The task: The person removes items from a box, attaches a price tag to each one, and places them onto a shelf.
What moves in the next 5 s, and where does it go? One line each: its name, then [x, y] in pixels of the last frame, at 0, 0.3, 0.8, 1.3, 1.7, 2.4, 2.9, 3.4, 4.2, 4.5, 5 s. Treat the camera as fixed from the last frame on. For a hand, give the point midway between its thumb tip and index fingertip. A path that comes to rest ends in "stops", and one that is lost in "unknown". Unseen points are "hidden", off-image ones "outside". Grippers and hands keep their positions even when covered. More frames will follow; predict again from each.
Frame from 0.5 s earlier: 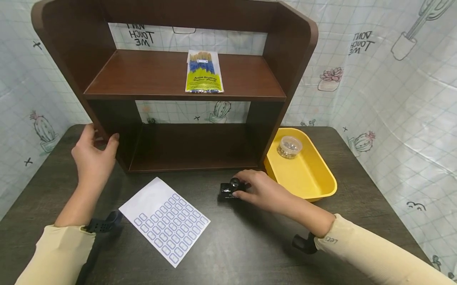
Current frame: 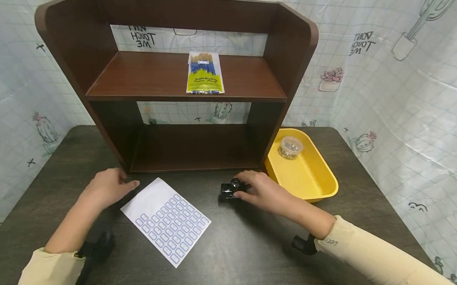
white sheet of blue-bordered labels: [166, 220] [166, 221] [171, 228] [188, 204] [200, 158] [215, 148] [218, 140] [216, 140] [216, 138] [217, 138] [200, 144]
small blue-bordered price label: [144, 217] [144, 217] [146, 217] [164, 205] [179, 169] [200, 166] [211, 161] [213, 162] [214, 160] [214, 161] [222, 161]
small blue-bordered price label: [139, 222] [139, 222] [141, 221] [159, 210] [177, 176] [202, 173] [213, 167] [215, 167] [216, 166] [217, 167] [190, 167]
left hand: [139, 181] [154, 200] [165, 200] [182, 185] [184, 151] [202, 156] [210, 152] [213, 155] [214, 154] [213, 153] [191, 149]
right hand: [241, 188] [242, 188] [241, 188] [243, 171] [247, 168] [262, 144] [229, 159] [224, 160] [226, 159] [227, 161] [236, 163]

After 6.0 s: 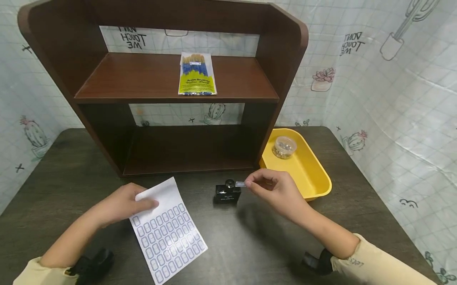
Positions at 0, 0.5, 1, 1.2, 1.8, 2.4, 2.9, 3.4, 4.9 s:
small blue-bordered price label: [241, 184] [237, 195] [234, 201] [232, 200] [230, 201] [229, 200] stops
small blue-bordered price label: [136, 222] [138, 229] stops
left hand: [167, 204] [162, 204] [170, 199] [193, 190] [233, 192] [233, 195] [234, 195] [233, 194] [233, 188]
right hand: [254, 185] [251, 196] [247, 202] [245, 201] [244, 202] [242, 203] [242, 202] [241, 202] [240, 192]

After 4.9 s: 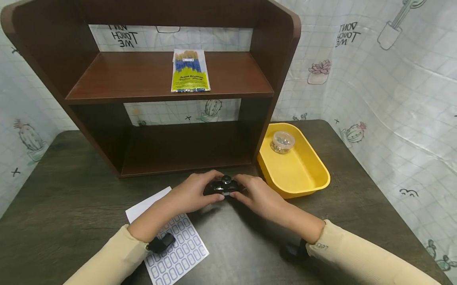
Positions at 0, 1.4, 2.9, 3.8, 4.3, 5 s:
black ink bottle: [224, 186] [223, 188] [166, 155] stops
small blue-bordered price label: [226, 194] [224, 193] [166, 160] stops
left hand: [231, 185] [104, 125] stops
right hand: [238, 189] [236, 189] [181, 153] [184, 156] [209, 170] [280, 153]

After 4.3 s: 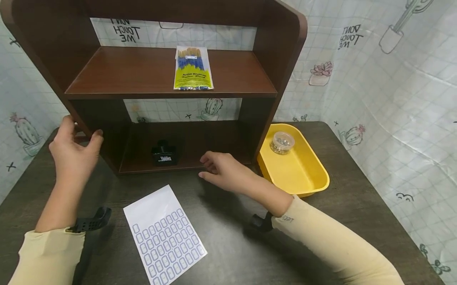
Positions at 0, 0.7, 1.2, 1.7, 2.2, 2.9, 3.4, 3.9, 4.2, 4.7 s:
clear round tub of pins: [282, 142] [282, 142] [282, 142] [281, 143] [280, 143] [287, 133] [281, 146] [244, 181] [233, 189] [223, 193]
right hand: [210, 169] [280, 154] [293, 131] [289, 140] [288, 145] [294, 130] [287, 146] [251, 181] [237, 189] [229, 192]

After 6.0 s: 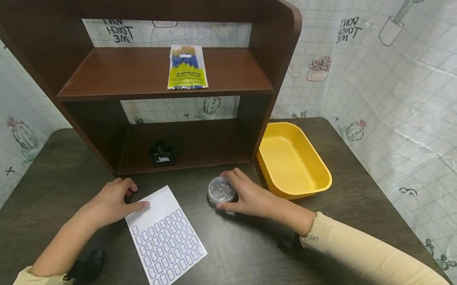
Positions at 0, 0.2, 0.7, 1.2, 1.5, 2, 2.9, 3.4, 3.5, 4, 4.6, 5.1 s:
white sheet of blue-bordered labels: [164, 235] [165, 235] [166, 236] [161, 230] [168, 205] [172, 147] [197, 139] [195, 139] [195, 139] [195, 139] [196, 139] [198, 141]
small blue-bordered price label: [135, 230] [135, 231] [135, 228] [132, 220] [138, 207] [156, 168] [191, 160] [193, 161] stops
left hand: [150, 198] [157, 205] [161, 205] [164, 196] [161, 176] [155, 141] [181, 138] [183, 141] [184, 141] [185, 142] stops
right hand: [227, 191] [227, 191] [226, 191] [226, 191] [228, 185] [234, 153] [206, 160] [208, 161] stops

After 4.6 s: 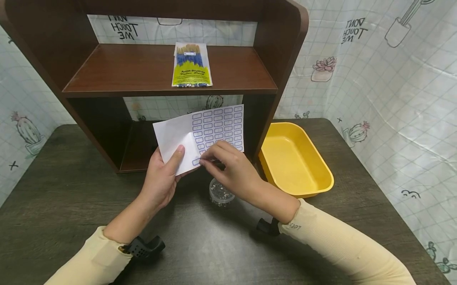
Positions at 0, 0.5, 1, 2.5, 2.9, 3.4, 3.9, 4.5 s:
white sheet of blue-bordered labels: [199, 138] [202, 140] [194, 137] [182, 239] stops
small blue-bordered price label: [196, 162] [195, 163] [200, 161] [230, 164] [228, 168] [230, 179] [230, 199] [227, 209]
left hand: [190, 142] [191, 141] [182, 140] [181, 209] [179, 207] [200, 189] [226, 189] [228, 187]
right hand: [210, 162] [211, 163] [216, 164] [245, 168] [243, 172] [243, 182] [244, 200] [243, 209]

